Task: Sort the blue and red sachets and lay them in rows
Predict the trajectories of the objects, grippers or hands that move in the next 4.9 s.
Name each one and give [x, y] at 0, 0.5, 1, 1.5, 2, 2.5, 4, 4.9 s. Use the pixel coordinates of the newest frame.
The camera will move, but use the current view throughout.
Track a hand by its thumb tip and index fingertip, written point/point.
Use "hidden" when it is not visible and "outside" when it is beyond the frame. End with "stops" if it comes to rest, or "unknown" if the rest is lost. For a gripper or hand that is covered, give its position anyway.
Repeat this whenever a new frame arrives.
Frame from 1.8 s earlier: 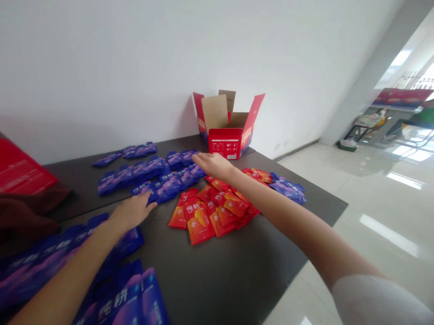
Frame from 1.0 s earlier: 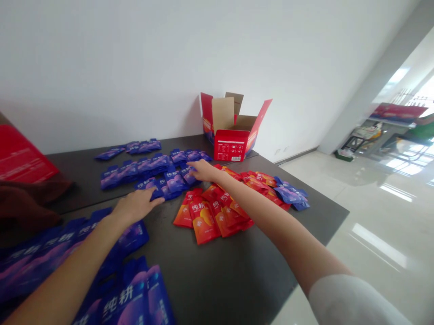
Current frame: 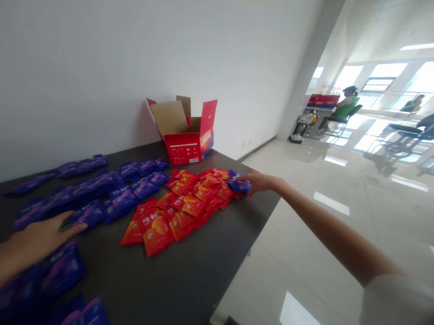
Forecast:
blue sachet: [239, 185] [242, 165] [125, 218] [116, 245] [96, 240] hidden [83, 212] [83, 214]
left hand: [80, 228]/[79, 200] [118, 206]/[121, 191] [109, 281]/[132, 241] [120, 274]/[121, 243] [55, 277]/[95, 249] [63, 211]/[62, 214] [86, 226]/[82, 222] [93, 224]/[94, 221]
right hand: [248, 196]/[235, 180] [245, 173]/[232, 172] [151, 221]/[128, 223] [143, 236]/[126, 232] [132, 230]/[101, 231] [201, 171]/[186, 167] [94, 221]/[94, 222] [110, 178]/[105, 179]

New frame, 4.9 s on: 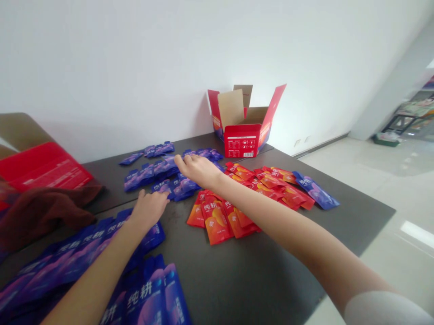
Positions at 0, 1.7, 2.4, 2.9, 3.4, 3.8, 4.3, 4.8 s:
blue sachet: [162, 189] [172, 188] stops
blue sachet: [319, 193] [327, 196] [327, 185] [220, 162] [211, 169] [211, 170] [216, 169] [216, 169]
red sachet: [216, 222] [216, 222] [216, 222] [216, 222] [216, 222] [216, 222] [216, 222] [215, 213]
left hand: [168, 199]/[167, 196] [176, 192]/[175, 188] [175, 197]/[173, 192] [175, 197]/[173, 193] [175, 198]/[175, 194] [175, 198]/[175, 193] [182, 193]/[180, 184] [237, 232]/[232, 215]
right hand: [186, 163]/[181, 163] [331, 218]/[313, 187] [348, 203]/[335, 193] [225, 166]/[220, 164] [217, 176]/[214, 177] [216, 172]/[215, 172] [238, 158]/[232, 158] [281, 177]/[273, 167]

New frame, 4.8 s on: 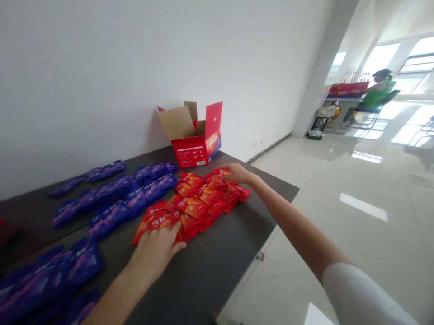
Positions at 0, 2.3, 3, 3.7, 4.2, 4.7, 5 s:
red sachet: [161, 226] [93, 306] [126, 285] [128, 283] [124, 275] [109, 278] [109, 278]
red sachet: hidden [154, 239] [148, 277] [157, 261] [145, 256] [150, 262] [150, 262]
red sachet: [143, 230] [143, 230] [143, 230] [143, 230] [143, 230] [141, 225] [140, 221]
left hand: [181, 238]/[180, 223] outside [133, 311]/[140, 301] [143, 285]/[139, 255] [147, 287]/[138, 256] [157, 288]/[147, 256] [157, 280]/[147, 256]
right hand: [222, 180]/[216, 171] [194, 260]/[164, 250] [167, 292]/[159, 275] [153, 276]/[159, 260] [141, 277]/[147, 271] [139, 232]/[141, 217] [138, 238]/[140, 222]

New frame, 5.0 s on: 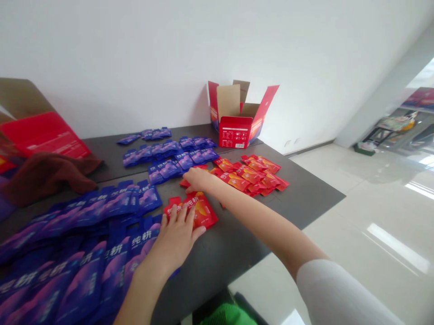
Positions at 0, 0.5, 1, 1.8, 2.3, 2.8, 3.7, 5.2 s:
red sachet: [189, 180] [193, 175] [184, 179] [190, 208] [194, 210] stops
red sachet: hidden hidden hidden [236, 182] [237, 182] [229, 181] [204, 198] [207, 199]
left hand: [202, 227]/[193, 208] [205, 227]/[196, 207] [204, 221]/[195, 203] [191, 212]/[177, 195] [203, 213]/[189, 194] [206, 218]/[193, 197] [199, 205]/[189, 192] [206, 207]/[198, 190]
right hand: [187, 192]/[187, 180] [190, 181]/[186, 182] [195, 190]/[191, 186] [193, 238]/[192, 235] [245, 192]/[235, 173] [240, 187]/[231, 185] [207, 220]/[203, 214] [258, 232]/[250, 224]

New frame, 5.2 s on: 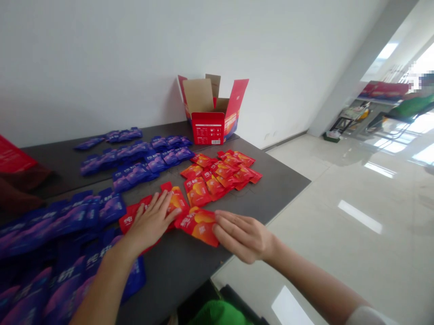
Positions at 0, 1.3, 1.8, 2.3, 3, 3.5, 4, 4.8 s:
red sachet: [147, 211] [147, 211] [147, 211] [147, 211] [147, 211] [147, 211] [147, 211] [150, 202]
red sachet: [200, 225] [280, 221] [276, 227] [205, 196] [186, 192] [186, 188] [188, 189] [192, 187]
left hand: [178, 209]/[170, 193] [217, 190]/[209, 178] [224, 181]/[214, 171] [166, 197]/[156, 186] [174, 202]/[164, 186] [175, 198]/[168, 183] [164, 185]/[159, 171] [125, 245]/[147, 230]
right hand: [222, 229]/[214, 222] [312, 240]/[300, 226] [305, 246]/[295, 232] [218, 206]/[213, 201] [184, 206]/[188, 198] [186, 192]/[187, 191] [185, 190]/[187, 189] [155, 216]/[150, 216]

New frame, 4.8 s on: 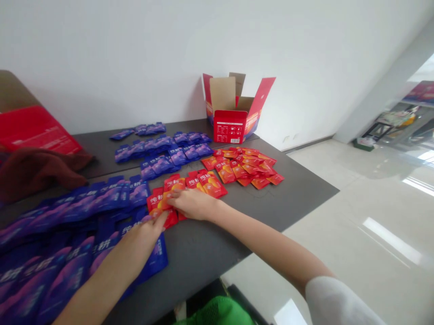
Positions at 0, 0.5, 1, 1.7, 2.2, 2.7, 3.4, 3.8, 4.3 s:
red sachet: hidden [225, 154] [224, 150] [220, 136] [196, 188] [196, 191] [199, 189] stops
red sachet: hidden hidden hidden hidden [250, 166] [250, 166] [253, 163] [249, 162] [240, 169]
left hand: [152, 228]/[169, 218] [169, 223]/[170, 219] [188, 214]/[186, 192] [178, 220]/[180, 205] [177, 220]/[181, 205] [176, 220]/[181, 207] [181, 221]/[181, 206] stops
right hand: [178, 206]/[172, 205] [182, 221]/[179, 216] [226, 156]/[219, 145] [225, 143]/[221, 144] [192, 205]/[192, 200] [197, 197]/[195, 192] [258, 169]/[249, 158] [251, 172]/[247, 159] [248, 180]/[240, 175]

